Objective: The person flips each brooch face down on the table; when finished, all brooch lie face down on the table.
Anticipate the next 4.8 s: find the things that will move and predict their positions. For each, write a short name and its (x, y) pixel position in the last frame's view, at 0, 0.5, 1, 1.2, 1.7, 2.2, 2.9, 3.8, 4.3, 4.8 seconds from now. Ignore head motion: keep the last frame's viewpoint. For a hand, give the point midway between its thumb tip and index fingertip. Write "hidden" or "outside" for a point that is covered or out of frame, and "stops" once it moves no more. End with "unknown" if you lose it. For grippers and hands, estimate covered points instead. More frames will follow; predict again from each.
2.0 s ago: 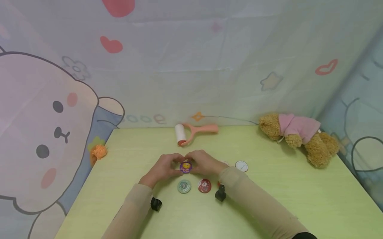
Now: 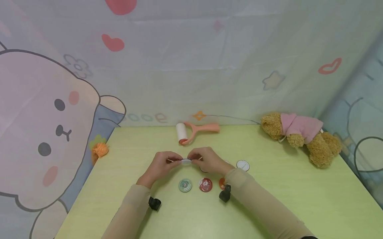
left hand: (182, 159) (182, 156) (182, 158) (182, 159) (183, 160) (183, 161) (184, 163) (184, 163) (186, 159) (200, 162)
right hand: (189, 158) (188, 154) (188, 155) (188, 157) (188, 159) (187, 160) (186, 161) (189, 160) (198, 155) (211, 158)

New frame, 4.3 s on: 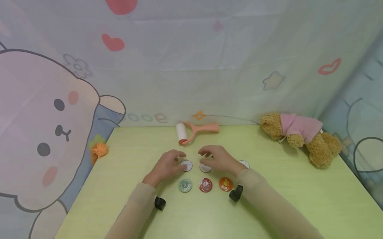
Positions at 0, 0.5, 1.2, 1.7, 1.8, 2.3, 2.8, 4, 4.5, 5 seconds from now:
left hand: (186, 159) (200, 162) (225, 173) (236, 179) (237, 179) (238, 180) (237, 181) (240, 179) stops
right hand: (198, 155) (211, 158) (232, 166) (242, 176) (242, 176) (243, 178) (243, 178) (243, 178) (244, 179) (245, 180)

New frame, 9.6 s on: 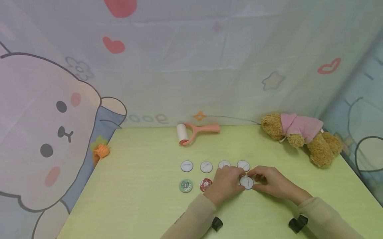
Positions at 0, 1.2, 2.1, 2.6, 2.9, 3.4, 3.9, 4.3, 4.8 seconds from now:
left hand: (240, 178) (219, 174) (220, 179) (220, 180) (219, 181) (221, 181) stops
right hand: (244, 178) (230, 174) (223, 179) (224, 180) (224, 180) (223, 180) (222, 179) stops

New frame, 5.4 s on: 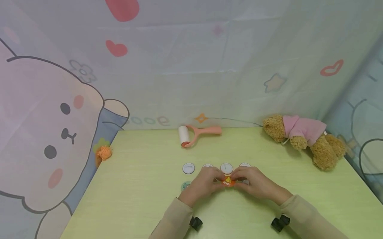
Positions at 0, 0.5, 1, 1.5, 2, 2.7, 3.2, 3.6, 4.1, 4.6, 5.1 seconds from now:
left hand: (223, 180) (222, 176) (222, 174) (222, 173) (221, 172) (224, 177) (224, 177) (225, 178) (225, 180) stops

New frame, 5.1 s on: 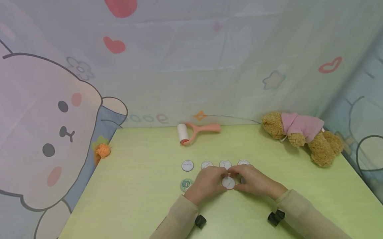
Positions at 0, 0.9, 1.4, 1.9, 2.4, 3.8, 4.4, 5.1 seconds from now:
left hand: (223, 179) (220, 172) (209, 168) (202, 172) (198, 177) (203, 181) (204, 180) (205, 178)
right hand: (226, 177) (229, 171) (223, 168) (216, 171) (210, 176) (206, 180) (205, 180) (205, 175)

